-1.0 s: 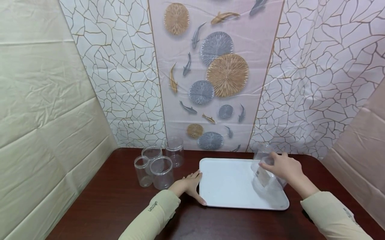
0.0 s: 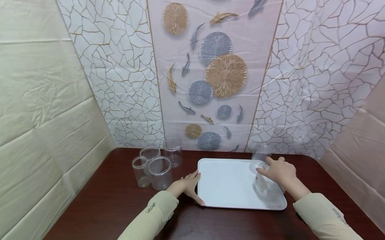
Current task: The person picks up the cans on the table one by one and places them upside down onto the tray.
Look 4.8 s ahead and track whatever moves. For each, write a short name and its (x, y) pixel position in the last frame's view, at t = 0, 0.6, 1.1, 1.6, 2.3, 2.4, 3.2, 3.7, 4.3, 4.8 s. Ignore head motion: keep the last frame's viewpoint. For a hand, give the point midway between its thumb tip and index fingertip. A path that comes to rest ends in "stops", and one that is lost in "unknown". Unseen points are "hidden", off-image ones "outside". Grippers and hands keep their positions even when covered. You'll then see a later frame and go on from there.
right hand: (265, 163) (265, 164) (266, 162) (262, 160) (254, 160) (254, 159) (250, 167) (247, 177) (245, 181) (244, 181)

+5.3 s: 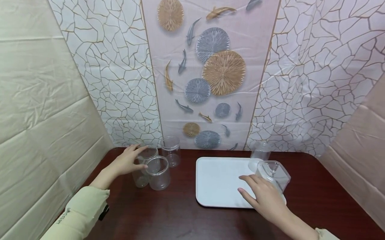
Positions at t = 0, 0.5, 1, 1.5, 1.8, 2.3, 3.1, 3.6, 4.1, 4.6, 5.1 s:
tall slim clear plastic jar: (140, 172) (140, 172) (138, 171) (133, 170) (127, 165) (134, 157) (164, 143) (174, 132) (189, 118) (209, 132) (217, 137)
left hand: (152, 156) (149, 164) (146, 166) (141, 164) (135, 160) (141, 151) (165, 137) (174, 126) (182, 116) (196, 130) (202, 135)
right hand: (242, 181) (241, 182) (241, 182) (242, 181) (242, 181) (241, 178) (240, 171) (237, 157) (238, 141) (240, 134) (241, 136)

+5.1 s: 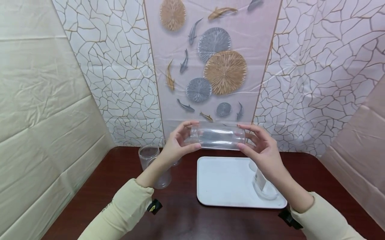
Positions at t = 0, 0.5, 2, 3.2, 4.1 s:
tall slim clear plastic jar: (218, 136) (222, 134) (231, 128) (232, 133) (233, 139)
left hand: (204, 134) (203, 157) (205, 183) stops
right hand: (242, 135) (247, 133) (245, 121) (236, 122) (233, 129)

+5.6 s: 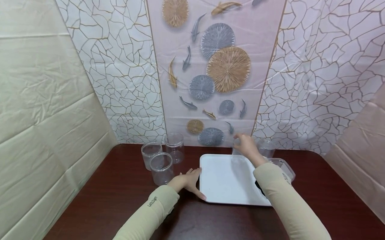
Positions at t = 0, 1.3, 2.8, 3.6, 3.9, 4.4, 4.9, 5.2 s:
right hand: (238, 142) (235, 142) (237, 141) (235, 151) (236, 158) (238, 167) (240, 171) (239, 174)

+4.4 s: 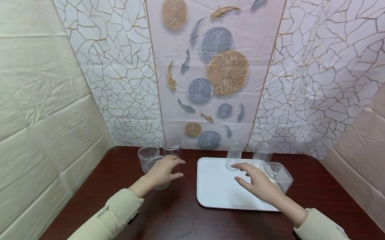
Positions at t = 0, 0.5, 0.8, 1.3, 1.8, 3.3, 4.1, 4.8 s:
wide round clear plastic jar: (159, 173) (159, 173) (158, 172) (157, 174) (158, 174) (190, 155) (205, 150) (210, 151)
left hand: (188, 168) (179, 165) (173, 163) (171, 164) (171, 164) (188, 145) (193, 140) (199, 141)
right hand: (236, 171) (238, 175) (237, 177) (235, 178) (235, 176) (237, 160) (235, 147) (231, 148)

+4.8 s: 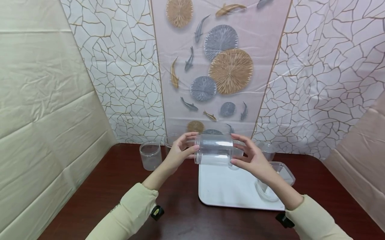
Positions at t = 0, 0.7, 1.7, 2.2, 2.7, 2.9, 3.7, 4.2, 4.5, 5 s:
wide round clear plastic jar: (214, 149) (221, 151) (229, 155) (235, 159) (238, 158) (240, 158) (240, 163) (239, 167) (241, 169) (241, 174)
left hand: (202, 140) (207, 155) (207, 184) stops
right hand: (235, 147) (241, 146) (244, 145) (242, 148) (242, 150) (242, 152) (240, 156) (239, 161) (240, 163) (241, 166)

